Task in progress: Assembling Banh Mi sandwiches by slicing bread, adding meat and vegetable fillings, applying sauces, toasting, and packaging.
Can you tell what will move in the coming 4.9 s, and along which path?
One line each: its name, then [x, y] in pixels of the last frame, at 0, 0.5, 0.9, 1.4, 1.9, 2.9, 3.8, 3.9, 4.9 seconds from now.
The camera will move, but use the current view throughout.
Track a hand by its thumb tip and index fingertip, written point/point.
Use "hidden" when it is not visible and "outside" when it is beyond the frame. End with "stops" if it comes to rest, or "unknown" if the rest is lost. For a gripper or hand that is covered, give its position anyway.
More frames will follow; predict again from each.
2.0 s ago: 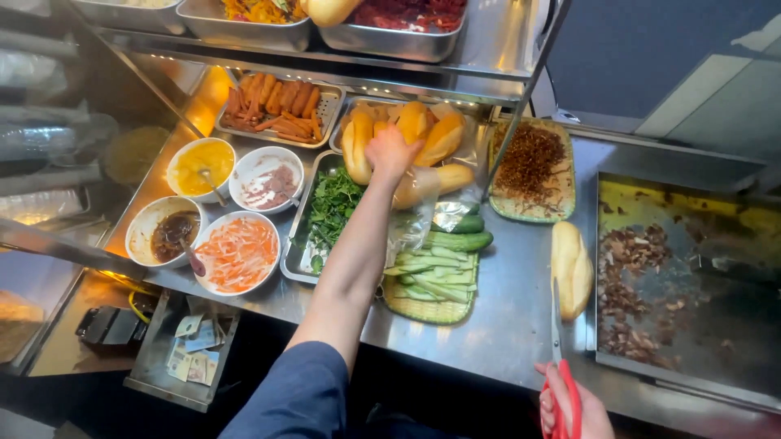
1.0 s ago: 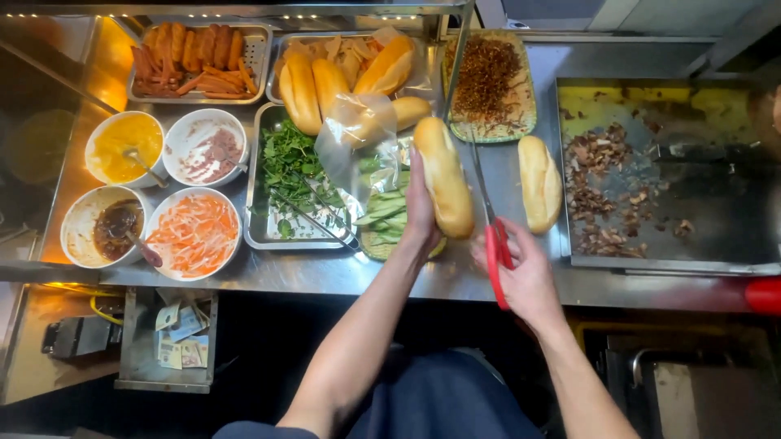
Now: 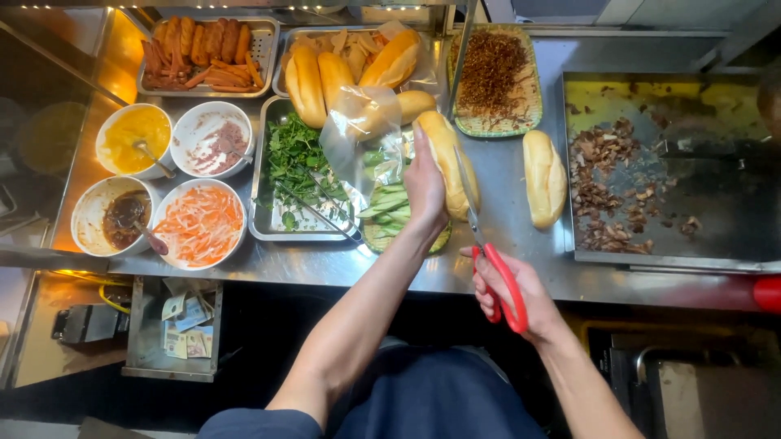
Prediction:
red-handled scissors: [482, 246] [480, 226] [495, 223] [546, 269] [521, 267] [456, 233] [462, 226] [476, 212] [525, 264]
golden baguette: [448, 165] [450, 171] [463, 191] [507, 181] stops
golden baguette: [392, 62] [392, 62] [392, 62] [392, 62] [386, 55] [414, 149] [421, 162] [437, 185] [474, 172]
left hand: [429, 110]/[441, 137] [437, 139]/[438, 145] [455, 171]/[442, 152] [488, 100]/[481, 132] [398, 61]/[375, 49] [386, 117]/[396, 128] [408, 140]/[402, 134] [419, 160]/[413, 150] [401, 117]/[395, 105]
right hand: [473, 255]/[468, 273] [481, 231]/[462, 249] [503, 210]/[481, 240] [542, 275]/[520, 278] [512, 276]/[499, 278] [465, 242]/[443, 255] [467, 226]/[445, 252] [489, 200]/[464, 232] [512, 274]/[504, 276]

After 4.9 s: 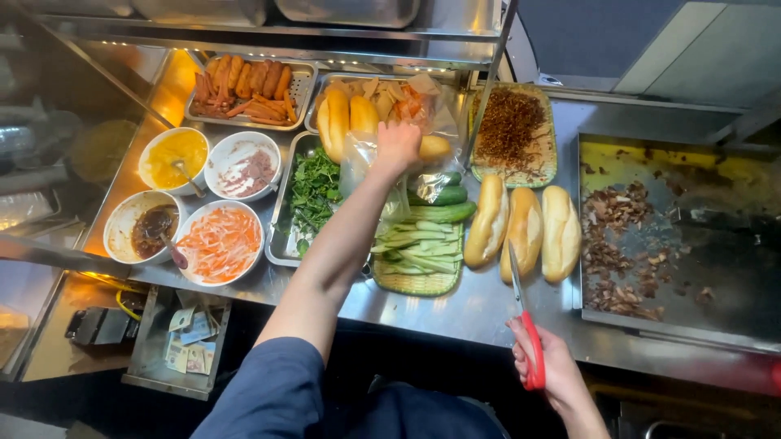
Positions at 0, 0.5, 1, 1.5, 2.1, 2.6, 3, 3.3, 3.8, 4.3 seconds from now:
red-handled scissors: [525, 315] [503, 290] [569, 227] [619, 235] [491, 295] [488, 306] [472, 277] [469, 290] [468, 280] [484, 277]
golden baguette: [415, 149] [401, 123] [524, 195] [523, 263] [424, 171] [427, 163] [439, 189] [427, 188] [432, 206] [441, 221]
clear plastic bag: [372, 177] [381, 215] [346, 188] stops
left hand: [417, 160]/[412, 147] [402, 107]/[396, 95] [557, 188]/[529, 154] [491, 305]/[512, 236] [389, 147]/[421, 149] [399, 138]/[417, 145] [417, 153]/[418, 167] [404, 159]/[402, 168] [415, 179]/[409, 175] [428, 199]/[425, 190]
right hand: [511, 323]/[504, 324] [485, 304]/[484, 295] [496, 249]/[553, 219] [572, 260]/[588, 238] [482, 326]/[463, 295] [487, 327]/[456, 319] [458, 299]/[449, 292] [464, 306]/[445, 303] [460, 295]/[444, 294] [474, 278]/[469, 324]

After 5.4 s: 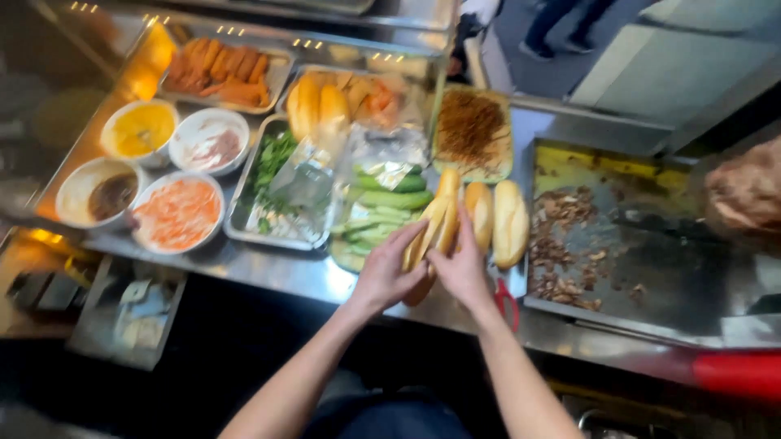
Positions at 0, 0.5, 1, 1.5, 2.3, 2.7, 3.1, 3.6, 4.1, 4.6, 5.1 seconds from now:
golden baguette: [433, 229] [297, 210] [100, 176] [10, 183] [40, 168] [53, 164] [38, 138] [43, 143] [39, 150] [72, 149] [69, 153]
metal butter spoon: [150, 148] [150, 148] [150, 148] [138, 139] [138, 122] [118, 110] [34, 159] [1, 154] outside stops
metal pâté spoon: [231, 159] [231, 159] [231, 159] [231, 159] [231, 159] [231, 159] [231, 159] [231, 159] [227, 155] [252, 137] [234, 162]
left hand: [429, 265]/[431, 220] [287, 249]/[285, 196] [82, 209]/[67, 158] [43, 210]/outside [69, 196]/[14, 167] [89, 194]/[22, 161] [83, 182]/[4, 138] [88, 187]/[9, 141] [82, 188]/[5, 149] [106, 182]/[50, 148] [100, 188]/[43, 151]
right hand: [427, 251]/[460, 196] [317, 213]/[305, 184] [119, 199]/[137, 126] [134, 158]/[136, 134] [153, 116]/[149, 119] [152, 100]/[150, 110] [146, 188]/[129, 186] [139, 194]/[115, 187] [190, 161]/[196, 125] [219, 124]/[220, 122] [193, 153]/[193, 154]

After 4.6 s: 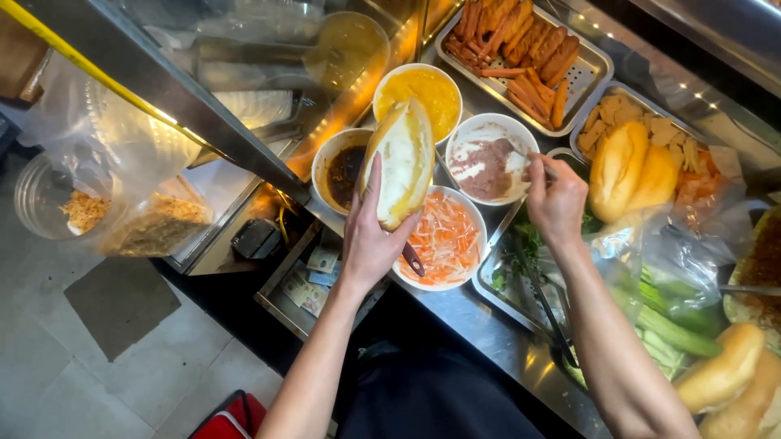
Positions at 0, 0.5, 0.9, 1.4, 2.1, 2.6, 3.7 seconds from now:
golden baguette: [399, 163] [393, 166] [458, 163] [482, 153] [464, 136] [465, 161] [468, 190]
metal pâté spoon: [532, 168] [504, 196] [545, 172] [565, 175] [520, 224] [551, 183] hidden
metal tongs: [553, 320] [553, 320] [553, 320] [553, 320] [553, 320] [553, 320] [597, 309]
left hand: [418, 217]/[378, 154] [408, 221]/[370, 155] [457, 222]/[441, 138] [462, 223]/[455, 132] [433, 207]/[445, 130] [446, 232]/[439, 153] [450, 242]/[439, 163]
right hand: [531, 162]/[528, 156] [493, 192]/[485, 186] [572, 184]/[564, 171] [597, 176]/[579, 172] [562, 256]/[543, 245] [577, 187]/[557, 180] [588, 333]/[608, 326]

